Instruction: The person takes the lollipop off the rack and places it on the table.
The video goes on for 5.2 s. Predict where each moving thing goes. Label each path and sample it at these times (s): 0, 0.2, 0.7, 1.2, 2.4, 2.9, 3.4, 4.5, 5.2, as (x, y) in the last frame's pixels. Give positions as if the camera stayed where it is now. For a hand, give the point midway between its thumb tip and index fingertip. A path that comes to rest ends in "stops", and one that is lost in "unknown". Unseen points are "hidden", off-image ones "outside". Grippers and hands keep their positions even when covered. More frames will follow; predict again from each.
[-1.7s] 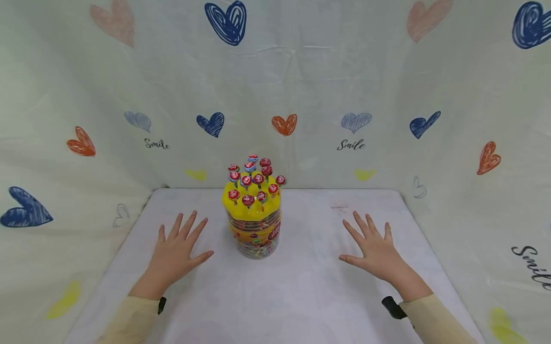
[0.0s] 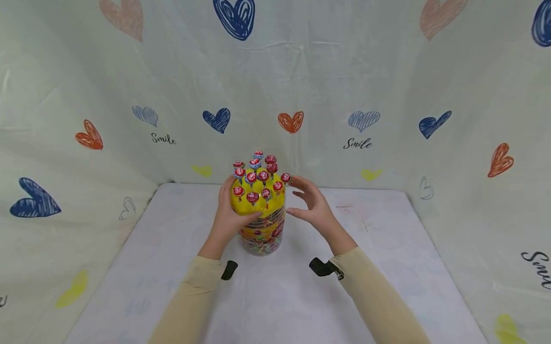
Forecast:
green lollipop with red stick: (285, 178) (284, 178) (282, 178) (298, 182) (301, 221) (300, 227) stops
right hand: (286, 192) (282, 193) (281, 192) (296, 192) (299, 225) (298, 231) (295, 233) (300, 225) (287, 204)

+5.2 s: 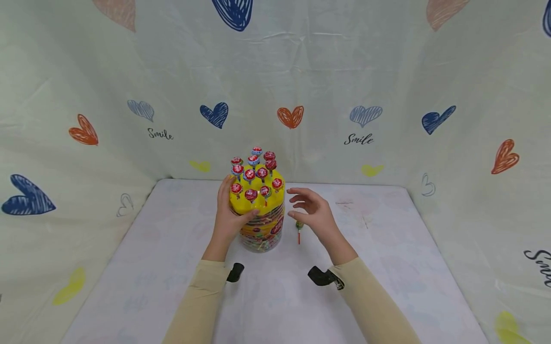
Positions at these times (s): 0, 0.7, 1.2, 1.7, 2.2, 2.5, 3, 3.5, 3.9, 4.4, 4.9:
orange lollipop with yellow stick: (277, 184) (275, 183) (276, 182) (288, 177) (304, 189) (306, 198) (311, 211) (310, 223) (308, 225) (307, 225) (304, 235)
right hand: (287, 201) (275, 198) (275, 196) (285, 190) (300, 197) (303, 204) (308, 217) (307, 228) (305, 230) (303, 230) (306, 225)

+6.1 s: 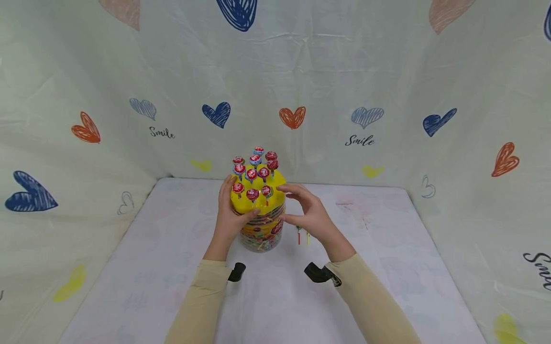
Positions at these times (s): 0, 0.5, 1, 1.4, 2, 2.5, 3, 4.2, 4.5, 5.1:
green lollipop with red stick: (266, 192) (266, 192) (265, 192) (272, 186) (299, 197) (313, 210) (320, 220) (317, 227) (317, 227) (317, 232)
right hand: (277, 203) (267, 206) (266, 206) (271, 200) (297, 208) (311, 215) (317, 225) (313, 232) (313, 232) (305, 208)

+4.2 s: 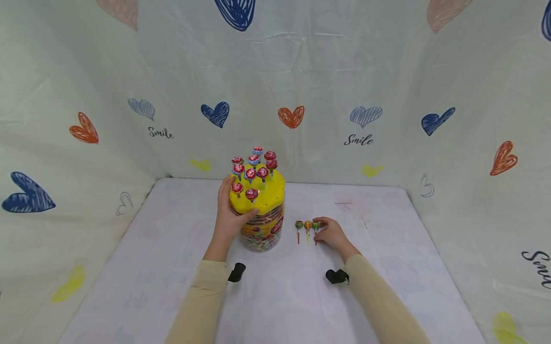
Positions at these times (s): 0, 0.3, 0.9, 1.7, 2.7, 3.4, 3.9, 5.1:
dark red lollipop with green stick: (271, 165) (271, 165) (271, 165) (271, 165) (270, 166) (274, 161) (297, 176) (326, 215)
right hand: (312, 231) (312, 232) (304, 208) (279, 184) (269, 178) (271, 173) (294, 181) (324, 218)

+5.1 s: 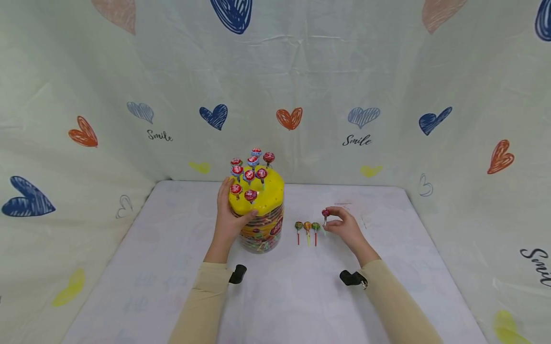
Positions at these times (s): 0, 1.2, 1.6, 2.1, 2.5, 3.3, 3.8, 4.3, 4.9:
dark red lollipop with green stick: (325, 215) (324, 227) stops
purple lollipop with green stick: (261, 174) (261, 174) (261, 174) (261, 174) (261, 174) (261, 174) (261, 175) (262, 175) (288, 181)
right hand: (324, 219) (321, 231) (321, 231) (322, 218) (306, 197) (268, 187) (260, 189) (260, 186) (286, 190)

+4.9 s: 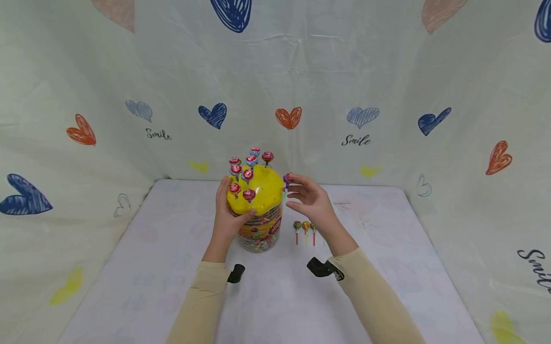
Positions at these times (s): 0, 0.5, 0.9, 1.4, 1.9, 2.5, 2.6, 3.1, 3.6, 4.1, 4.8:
purple lollipop with green stick: (287, 181) (305, 196) (318, 205) (329, 217) (334, 225) (331, 226) stops
right hand: (285, 190) (302, 204) (316, 211) (327, 222) (331, 230) (328, 231) (328, 231) (326, 231) (328, 229) (328, 228) (306, 201)

